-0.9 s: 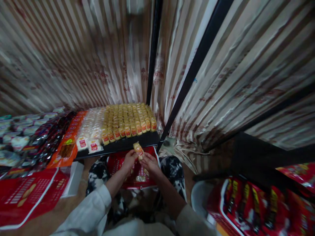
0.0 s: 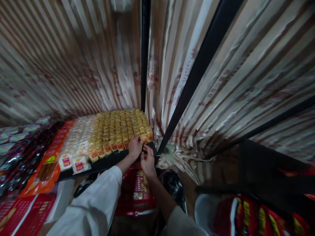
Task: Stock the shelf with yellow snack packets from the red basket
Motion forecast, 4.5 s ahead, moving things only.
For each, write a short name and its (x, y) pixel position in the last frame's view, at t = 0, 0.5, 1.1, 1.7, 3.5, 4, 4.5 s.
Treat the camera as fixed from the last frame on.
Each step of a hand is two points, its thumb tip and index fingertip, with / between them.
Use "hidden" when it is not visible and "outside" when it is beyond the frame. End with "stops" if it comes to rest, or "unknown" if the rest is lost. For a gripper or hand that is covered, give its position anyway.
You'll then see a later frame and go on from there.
left hand: (142, 140)/(142, 139) (143, 140)/(142, 136) (140, 146)/(144, 142) (140, 149)/(144, 141) unknown
right hand: (144, 153)/(143, 145) (145, 151)/(143, 141) (145, 149)/(144, 141) (146, 149)/(148, 139) unknown

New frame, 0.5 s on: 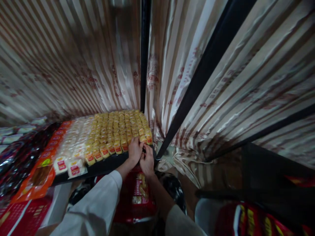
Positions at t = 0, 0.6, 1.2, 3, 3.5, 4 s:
left hand: (142, 142)/(141, 139) (139, 149)/(143, 145) (139, 152)/(143, 144) unknown

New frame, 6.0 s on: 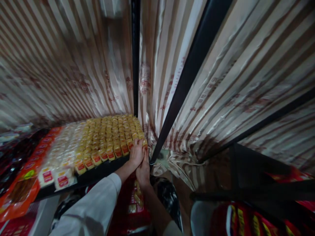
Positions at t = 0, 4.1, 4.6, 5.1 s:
yellow snack packet: hidden (122, 190) (128, 165) (136, 150)
left hand: (143, 146)/(144, 140) (121, 194)/(122, 183) (125, 166)/(125, 157) (133, 153)/(133, 146)

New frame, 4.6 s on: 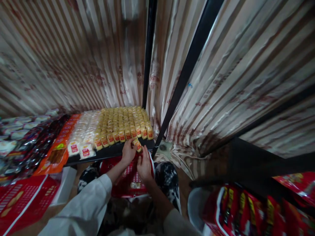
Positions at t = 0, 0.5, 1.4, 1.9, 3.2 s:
yellow snack packet: (137, 145) (144, 135) stops
left hand: (135, 145)/(135, 139) (142, 137)/(142, 132) (144, 135)/(144, 130) (144, 135)/(143, 129) (142, 139)/(141, 132)
right hand: (141, 157)/(142, 146) (145, 147)/(147, 137) (146, 148)/(146, 138) (147, 146)/(149, 136) (145, 149)/(146, 140)

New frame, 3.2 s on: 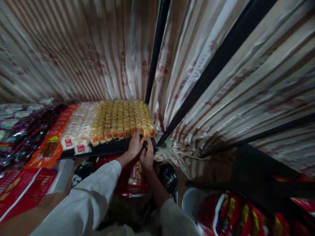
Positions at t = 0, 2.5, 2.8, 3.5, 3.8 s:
yellow snack packet: hidden (130, 162) (131, 156) (136, 154) (136, 144)
left hand: (143, 137)/(142, 130) (123, 167)/(125, 167) (123, 158)/(123, 148) (132, 155)/(134, 147) (133, 144)/(134, 140)
right hand: (145, 149)/(147, 139) (131, 161)/(133, 160) (136, 158)/(139, 156) (141, 153)/(137, 158) (143, 146)/(140, 150)

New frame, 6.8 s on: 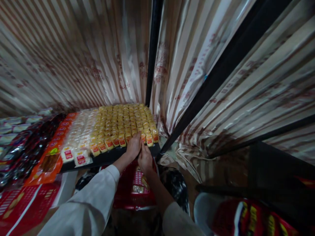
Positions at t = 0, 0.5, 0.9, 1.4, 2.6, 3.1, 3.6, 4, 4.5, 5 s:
yellow snack packet: hidden hidden hidden hidden hidden hidden (128, 178) (126, 178) (128, 176) (132, 172)
left hand: (140, 138)/(142, 132) (140, 138)/(142, 132) (140, 138)/(142, 132) (141, 139)/(142, 131) (134, 185)/(135, 184) unknown
right hand: (142, 154)/(142, 140) (142, 152)/(142, 139) (148, 155)/(147, 142) (150, 154)/(149, 141) unknown

